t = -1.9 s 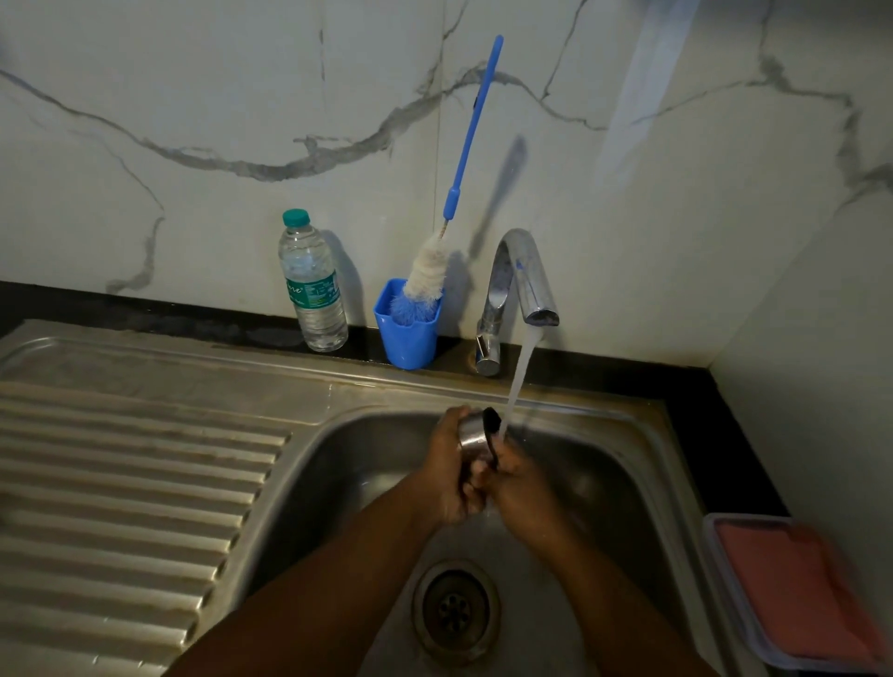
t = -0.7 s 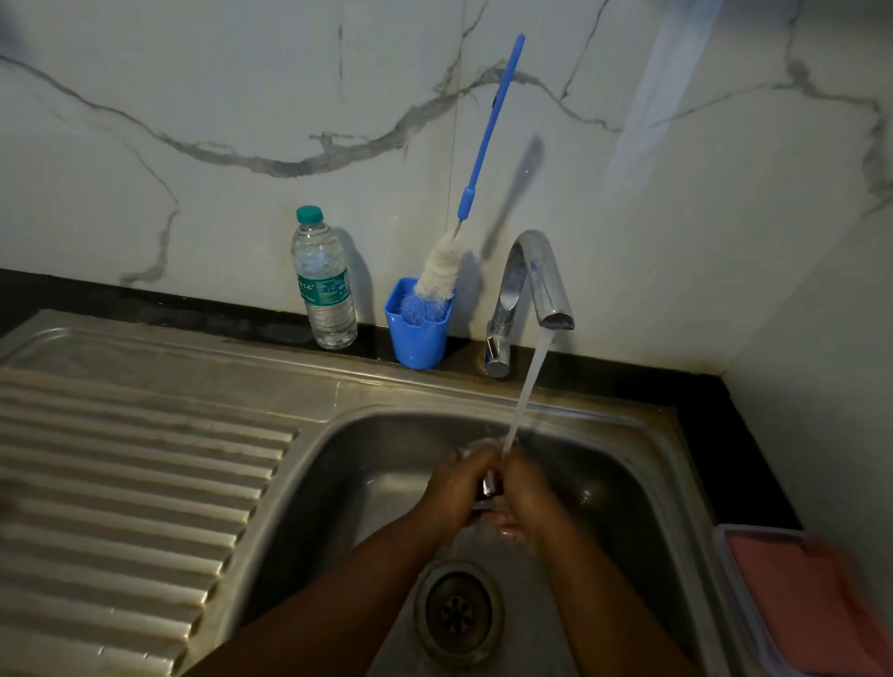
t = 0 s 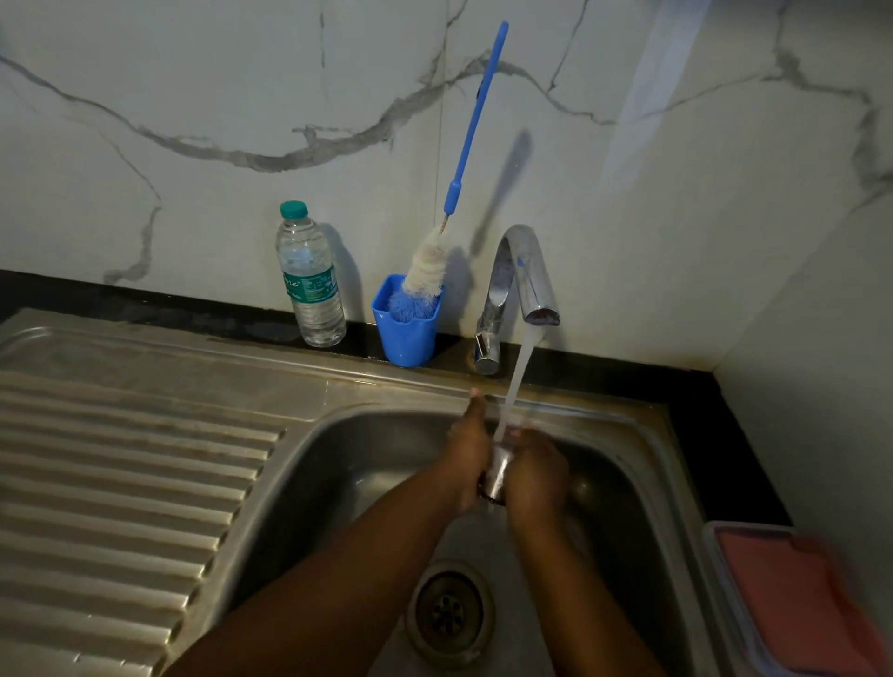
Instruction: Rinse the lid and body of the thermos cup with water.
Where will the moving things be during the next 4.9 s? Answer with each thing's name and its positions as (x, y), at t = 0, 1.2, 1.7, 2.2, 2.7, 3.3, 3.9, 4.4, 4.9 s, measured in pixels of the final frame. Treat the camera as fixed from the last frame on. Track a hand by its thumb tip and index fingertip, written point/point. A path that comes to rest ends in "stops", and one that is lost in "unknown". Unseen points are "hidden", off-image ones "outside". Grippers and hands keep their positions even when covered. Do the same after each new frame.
small steel thermos lid cup: (497, 473) (518, 457) (511, 466) (491, 447) (478, 431) (502, 433) (484, 445) (508, 511) (437, 538)
left hand: (480, 386)/(507, 421) (508, 409)/(522, 432) (489, 420)/(514, 430) (458, 390)/(487, 403) (475, 408)/(511, 434) (521, 459)/(517, 404) (496, 518)/(467, 413) (464, 558)/(446, 463) (365, 595)/(357, 470)
right hand: (517, 431)/(496, 435) (538, 398)/(499, 410) (512, 424)/(504, 441) (459, 467)/(485, 416) (472, 428)/(491, 394) (517, 407)/(497, 419) (461, 464)/(512, 388) (478, 533)/(497, 482) (412, 569)/(446, 521)

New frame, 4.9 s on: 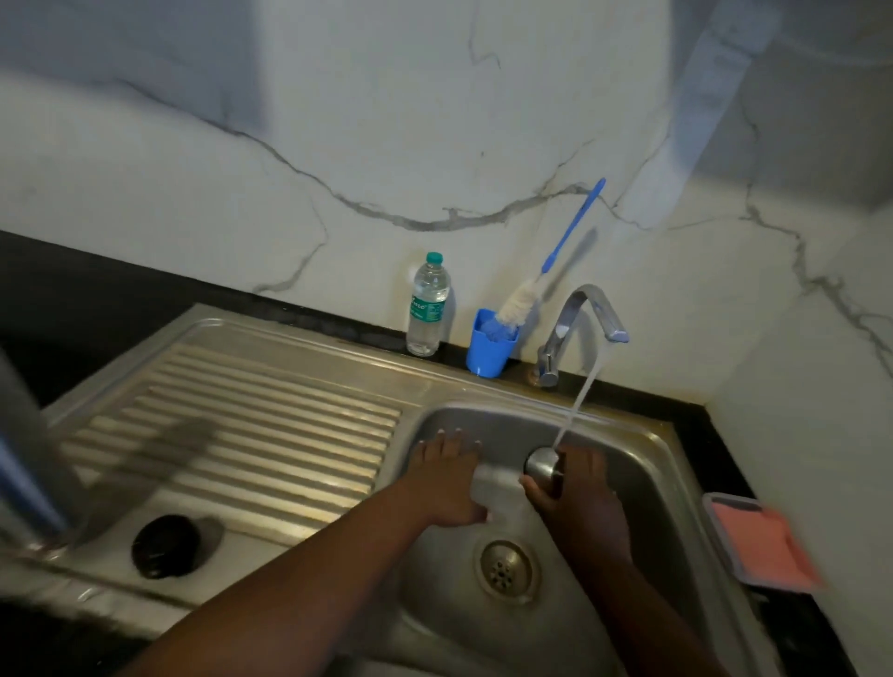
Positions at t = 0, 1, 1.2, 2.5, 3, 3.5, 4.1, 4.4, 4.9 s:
small steel thermos lid cup: (544, 469) (263, 584) (271, 583) hidden hidden hidden hidden hidden hidden
black thermos stopper: (166, 546) (166, 546) (183, 533) (536, 418) (547, 430) (555, 434) (546, 428) (553, 444) (549, 442)
left hand: (488, 508)/(476, 432) (202, 580)/(119, 504) (206, 557)/(182, 513) (555, 421)/(552, 410) (568, 431)/(555, 419) (572, 442)/(571, 442) (546, 412)/(578, 438) (552, 421)/(573, 449) (544, 423)/(575, 440)
right hand: (528, 487)/(549, 459) (243, 621)/(233, 554) (245, 572)/(260, 495) (556, 416)/(553, 394) (567, 427)/(564, 403) (578, 411)/(562, 409) (549, 433)/(553, 401) (574, 429)/(565, 421) (563, 424)/(558, 421)

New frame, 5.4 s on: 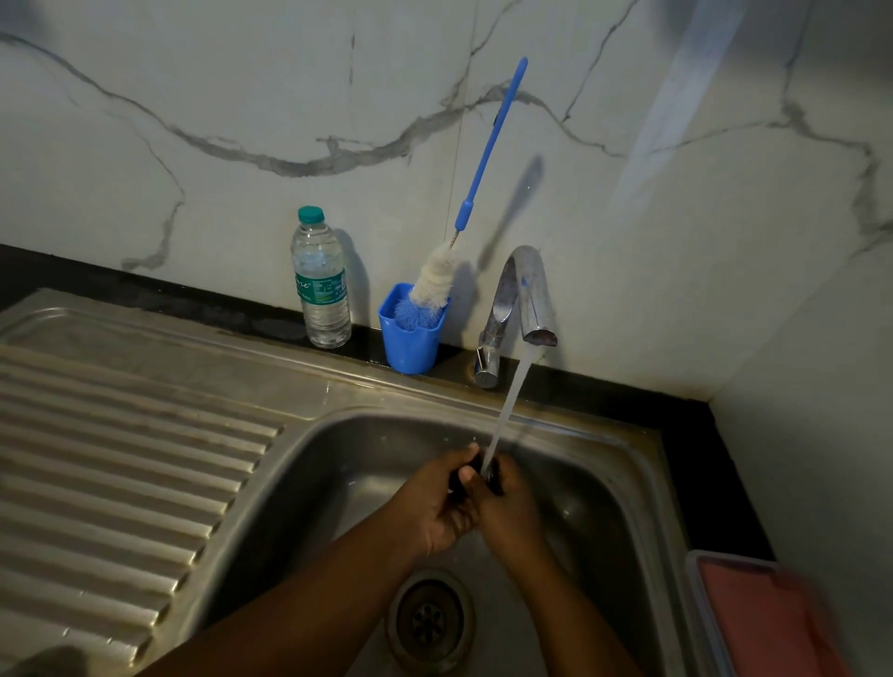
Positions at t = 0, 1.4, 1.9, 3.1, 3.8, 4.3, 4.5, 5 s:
black thermos stopper: (474, 475) (482, 471) (494, 473) (487, 474) (463, 477) (495, 488) (491, 501) (413, 543)
left hand: (480, 455)/(494, 462) (475, 474)/(498, 463) (487, 486)/(492, 441) (486, 473)/(498, 464) (466, 453)/(487, 455) (481, 480)/(495, 467) (463, 470)/(469, 450) (310, 500)/(319, 472)
right hand: (461, 467)/(461, 452) (471, 485)/(482, 445) (464, 495)/(488, 443) (489, 449)/(474, 458) (447, 501)/(462, 440) (459, 504)/(471, 471) (460, 518)/(475, 487) (386, 529)/(415, 500)

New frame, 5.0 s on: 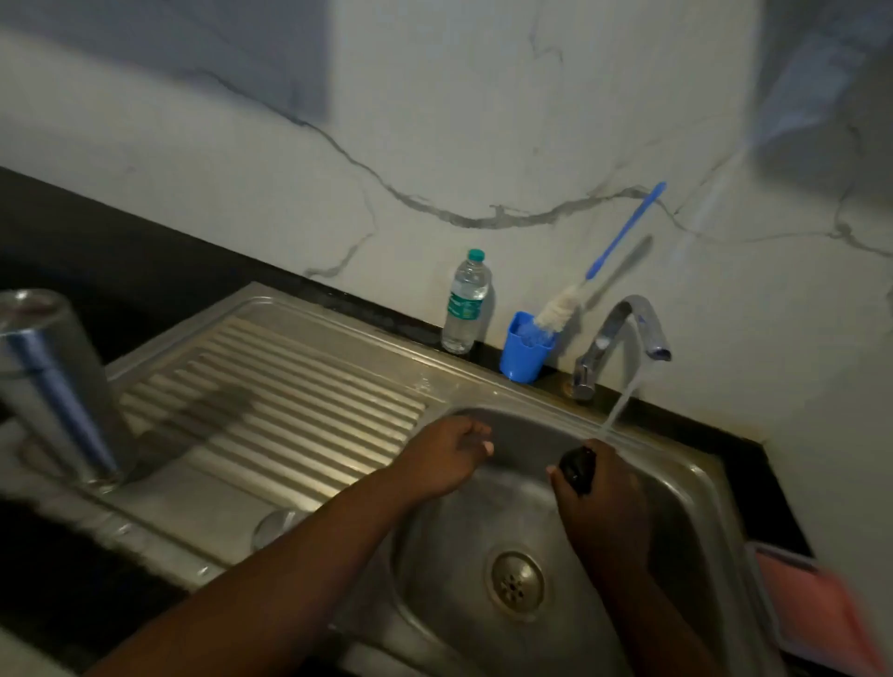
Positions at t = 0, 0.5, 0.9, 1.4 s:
black thermos stopper: (578, 469) (234, 468) (181, 502) (164, 497)
steel thermos body: (63, 391) (63, 391) (66, 371) (168, 288)
left hand: (488, 444)/(487, 429) (105, 380)/(110, 368) (124, 422)/outside (213, 293)/(179, 271)
right hand: (544, 468)/(566, 451) (234, 505)/(235, 445) (170, 534)/(187, 466) (276, 349)/(273, 378)

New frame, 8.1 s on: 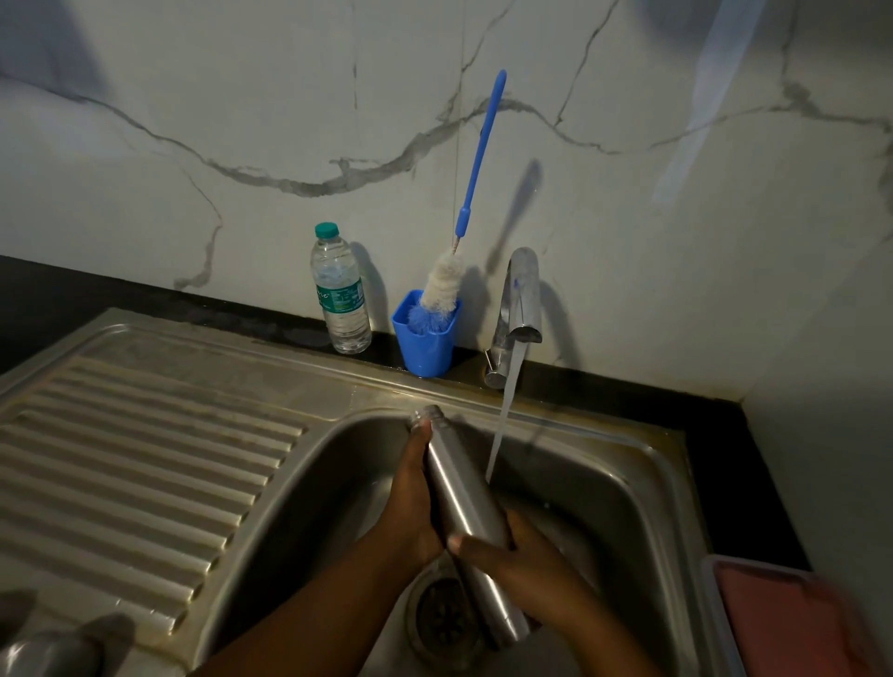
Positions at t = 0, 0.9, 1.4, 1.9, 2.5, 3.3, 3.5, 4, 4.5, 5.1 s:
steel thermos body: (472, 523) (475, 467) (492, 481) (486, 473) (478, 470) (500, 519) (457, 487) (469, 464) (491, 481) (488, 493)
left hand: (439, 417)/(467, 446) (450, 432)/(440, 424) (446, 440)/(451, 439) (428, 441)/(428, 425) (415, 427)/(424, 416) (495, 447)/(497, 464) (418, 423)/(453, 441) (460, 414)/(475, 427) (473, 420)/(494, 432) (466, 421)/(484, 435)
right hand: (449, 530)/(476, 497) (446, 493)/(471, 420) (478, 475)/(486, 429) (519, 457)/(514, 455) (507, 437)/(505, 463) (486, 420)/(484, 410) (491, 474)/(472, 491) (485, 436)/(474, 450) (484, 414)/(475, 419) (474, 419)/(468, 405)

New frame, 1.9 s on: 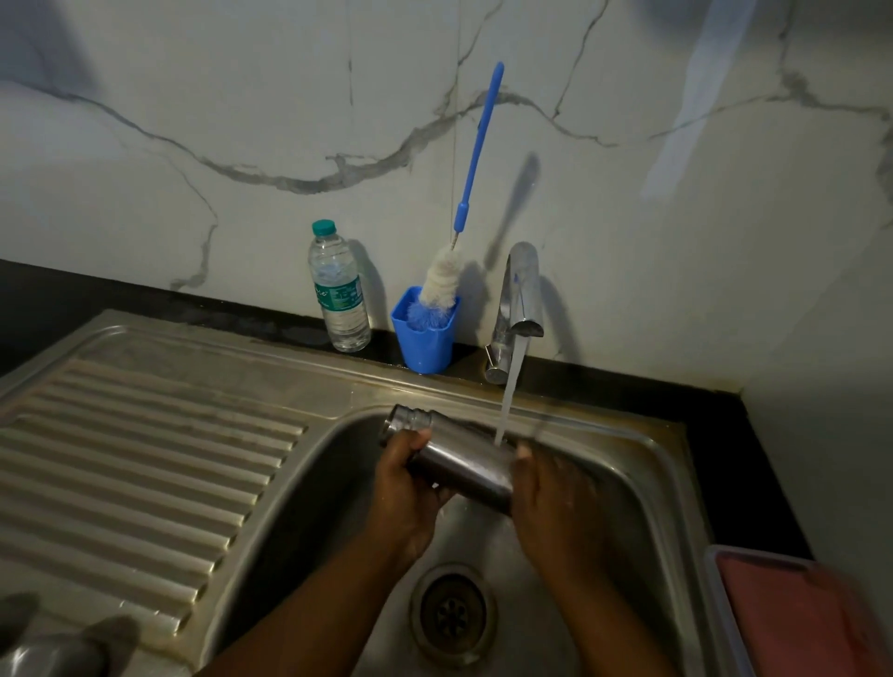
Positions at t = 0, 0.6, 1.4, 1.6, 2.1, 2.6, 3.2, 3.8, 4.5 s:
steel thermos body: (488, 469) (480, 466) (503, 515) (459, 483) (471, 460) (494, 477) (491, 489) (459, 461) (442, 467)
left hand: (430, 438)/(429, 421) (417, 424)/(424, 413) (497, 443)/(499, 460) (419, 420)/(454, 437) (461, 410)/(476, 423) (474, 416)/(496, 428) (467, 417)/(485, 431) (431, 399)/(455, 409) (412, 397)/(425, 422)
right hand: (521, 452)/(516, 450) (509, 432)/(507, 459) (487, 415)/(485, 406) (493, 470)/(474, 487) (486, 431)/(476, 446) (485, 410)/(476, 415) (476, 414)/(469, 401) (459, 464)/(479, 409) (489, 491)/(496, 479)

